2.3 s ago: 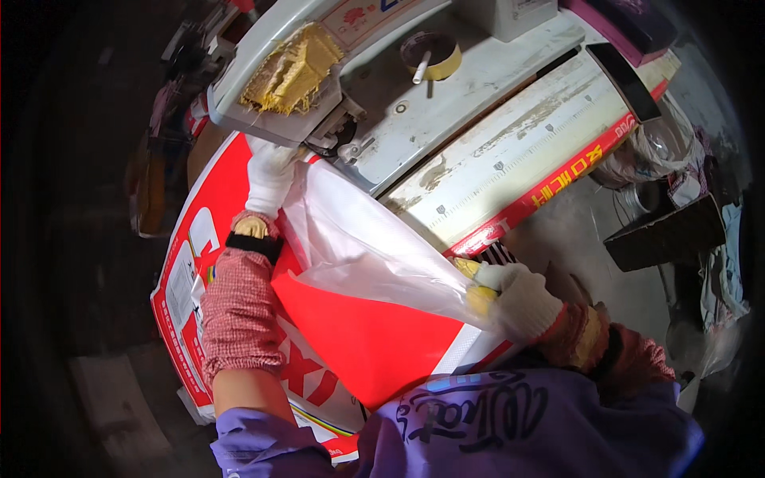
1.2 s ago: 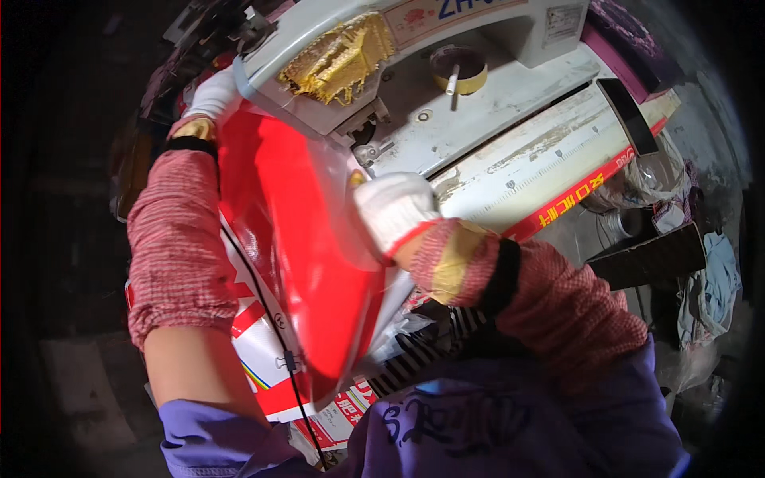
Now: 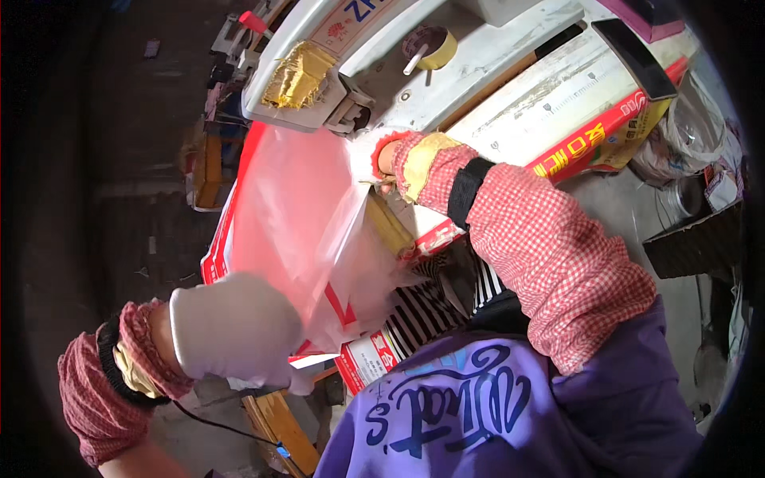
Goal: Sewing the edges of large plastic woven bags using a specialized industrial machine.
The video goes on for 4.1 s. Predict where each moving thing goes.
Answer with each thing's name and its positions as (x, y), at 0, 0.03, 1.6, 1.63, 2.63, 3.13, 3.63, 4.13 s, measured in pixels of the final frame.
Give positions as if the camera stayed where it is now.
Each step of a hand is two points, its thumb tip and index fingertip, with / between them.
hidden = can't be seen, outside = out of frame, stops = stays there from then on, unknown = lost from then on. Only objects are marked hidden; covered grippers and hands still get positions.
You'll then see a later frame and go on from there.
red and white woven bag with plastic liner: (293, 221) (291, 222) (292, 250) (294, 248) (287, 245) (265, 231) (277, 238) (285, 221)
left hand: (311, 390)/(272, 350) (303, 393)/(265, 354) (402, 359)/(408, 349) (403, 358)/(411, 348) (378, 365)/(372, 364) (341, 354)/(342, 341) (249, 242)/(213, 212) (301, 241)/(269, 215)
right hand: (366, 189)/(372, 180) (364, 191)/(370, 181) (382, 210)/(389, 192) (387, 216)/(395, 196) (361, 161)/(371, 170) (362, 182)/(369, 178) (349, 195)/(351, 195) (356, 171)/(356, 173)

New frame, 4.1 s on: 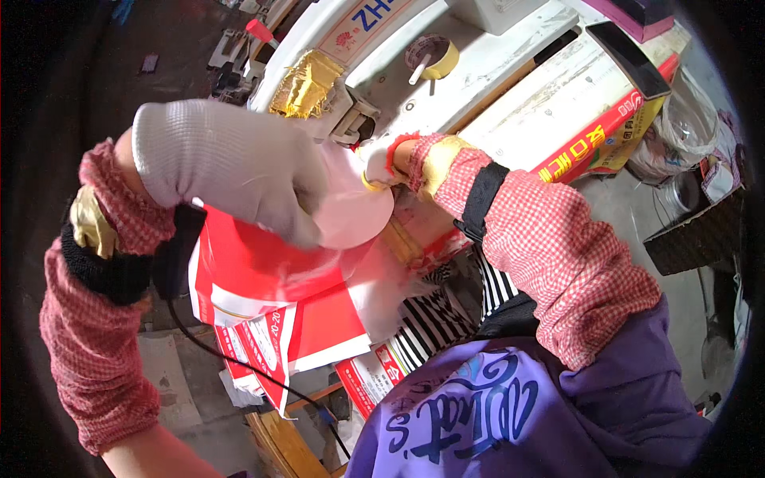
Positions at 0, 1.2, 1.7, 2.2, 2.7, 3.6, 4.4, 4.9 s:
red and white woven bag with plastic liner: (293, 233) (282, 240) (281, 248) (288, 248) (281, 203) (287, 248) (288, 241) (285, 235)
left hand: (316, 250)/(281, 224) (422, 351)/(424, 341) (394, 363)/(393, 349) (433, 384)/(431, 378) (398, 320)/(406, 301) (356, 264)/(366, 228) (371, 275)/(369, 251) (356, 238)/(352, 220)
right hand: (360, 183)/(360, 185) (393, 295)/(381, 281) (369, 179)/(389, 161) (382, 183)/(390, 177) (386, 220)/(389, 204) (377, 231)/(378, 197) (415, 275)/(417, 279) (392, 266)/(391, 263)

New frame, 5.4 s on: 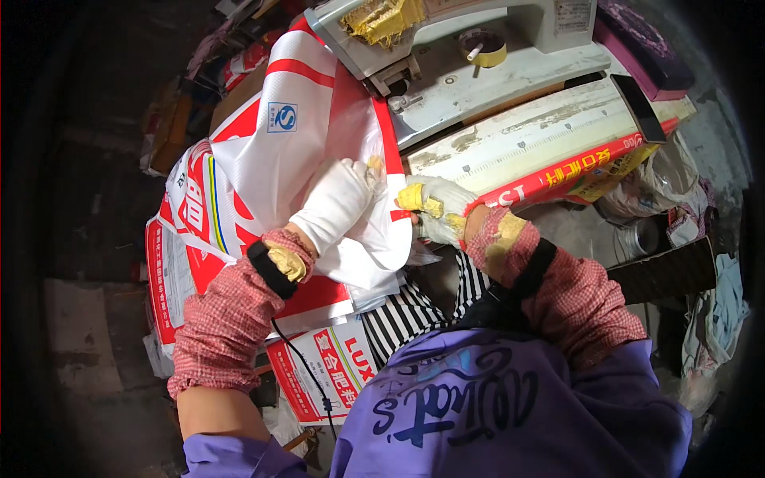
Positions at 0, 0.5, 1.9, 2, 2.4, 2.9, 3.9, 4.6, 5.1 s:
red and white woven bag with plastic liner: (281, 167) (278, 167) (271, 116) (273, 111) (239, 125) (240, 222) (326, 174) (248, 317) (265, 328)
left hand: (362, 183)/(365, 175) (382, 182)/(373, 184) (388, 175)/(381, 170) (377, 150)/(373, 147) (314, 216)/(318, 214) (150, 299)/(137, 302) (83, 170)/(91, 152) (238, 391)/(245, 391) (358, 426)/(367, 421)
right hand: (402, 196)/(397, 196) (398, 193)/(397, 201) (385, 165)/(381, 167) (395, 142)/(383, 155) (357, 175)/(343, 136) (229, 374)/(258, 385) (358, 248)/(344, 213) (348, 302)/(325, 271) (303, 147)/(300, 159)

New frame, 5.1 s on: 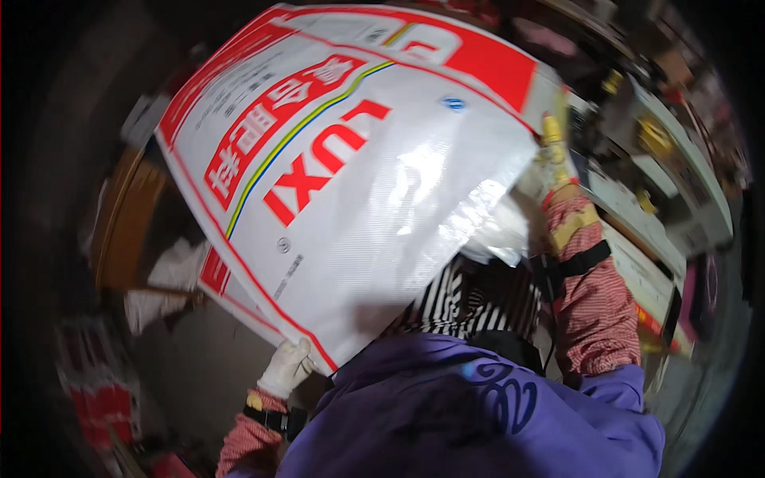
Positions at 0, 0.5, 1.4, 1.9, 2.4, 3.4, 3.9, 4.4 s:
red and white woven bag with plastic liner: (329, 179) (234, 271) (269, 267) (318, 287) stops
red and white woven bag with plastic liner: (406, 42) (406, 42) (406, 42) (406, 42) (406, 42) (398, 88) (400, 86) (417, 90)
left hand: (308, 344)/(317, 345) (312, 397)/(317, 398) (336, 370)/(333, 369) (326, 370)/(319, 370) (403, 191)/(399, 172) (511, 168)/(500, 171) (529, 140)/(518, 150) (491, 107)/(485, 102)
right hand: (541, 115)/(520, 114) (385, 208)/(376, 223) (455, 267)/(440, 262) (513, 241)/(492, 237) (571, 177)/(561, 179) (541, 162)/(534, 172) (513, 168)/(519, 174) (442, 270)/(436, 261)

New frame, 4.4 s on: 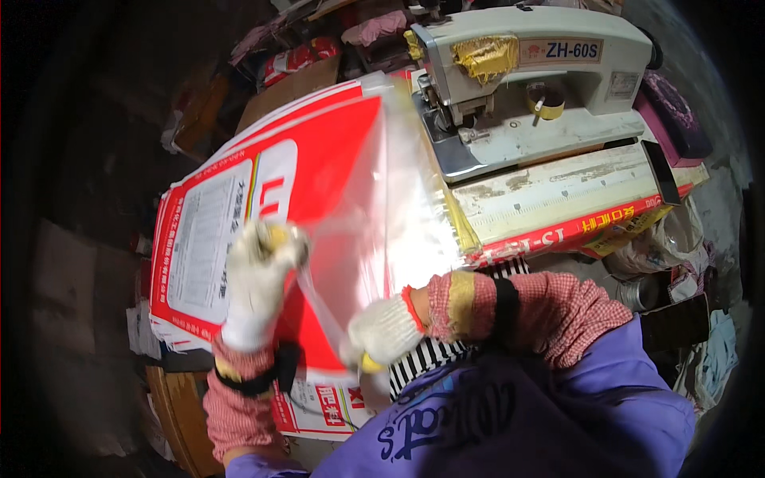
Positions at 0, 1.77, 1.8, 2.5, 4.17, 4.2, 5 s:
red and white woven bag with plastic liner: (281, 215) (295, 226) (287, 226) (311, 247) (373, 261) (372, 261) (363, 230)
left hand: (297, 236)/(292, 236) (327, 58)/(323, 59) (323, 44)/(319, 46) outside/(319, 4) (421, 121)/(424, 120) (421, 121)/(424, 120) (376, 51)/(376, 43)
right hand: (370, 371)/(370, 360) (323, 297)/(315, 291) (325, 313)/(316, 306) (486, 195)/(504, 163) (524, 292)/(523, 273) (523, 294)/(523, 272) (471, 224)/(461, 222)

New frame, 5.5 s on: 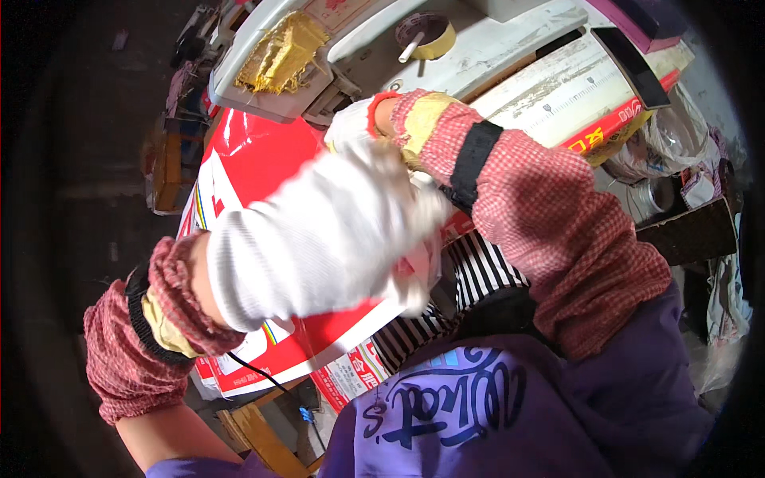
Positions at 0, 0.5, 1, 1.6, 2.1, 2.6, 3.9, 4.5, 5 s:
red and white woven bag with plastic liner: (263, 191) (269, 195) (253, 253) (267, 249) (279, 268) (251, 206) (264, 245) (249, 239) (247, 190)
left hand: (411, 269)/(419, 233) (347, 275)/(328, 271) (300, 389)/(281, 372) (408, 384)/(412, 375) (416, 410)/(411, 406) (387, 342)/(380, 317) (414, 420)/(407, 402) (387, 391)/(376, 383) (365, 312)/(378, 296)
right hand: (353, 158)/(351, 154) (362, 173)/(357, 164) (353, 174)/(350, 169) (361, 272)/(355, 261) (385, 219)/(377, 187) (354, 180)/(359, 159) (350, 187)/(356, 185) (341, 197)/(342, 188) (341, 183)/(341, 175)

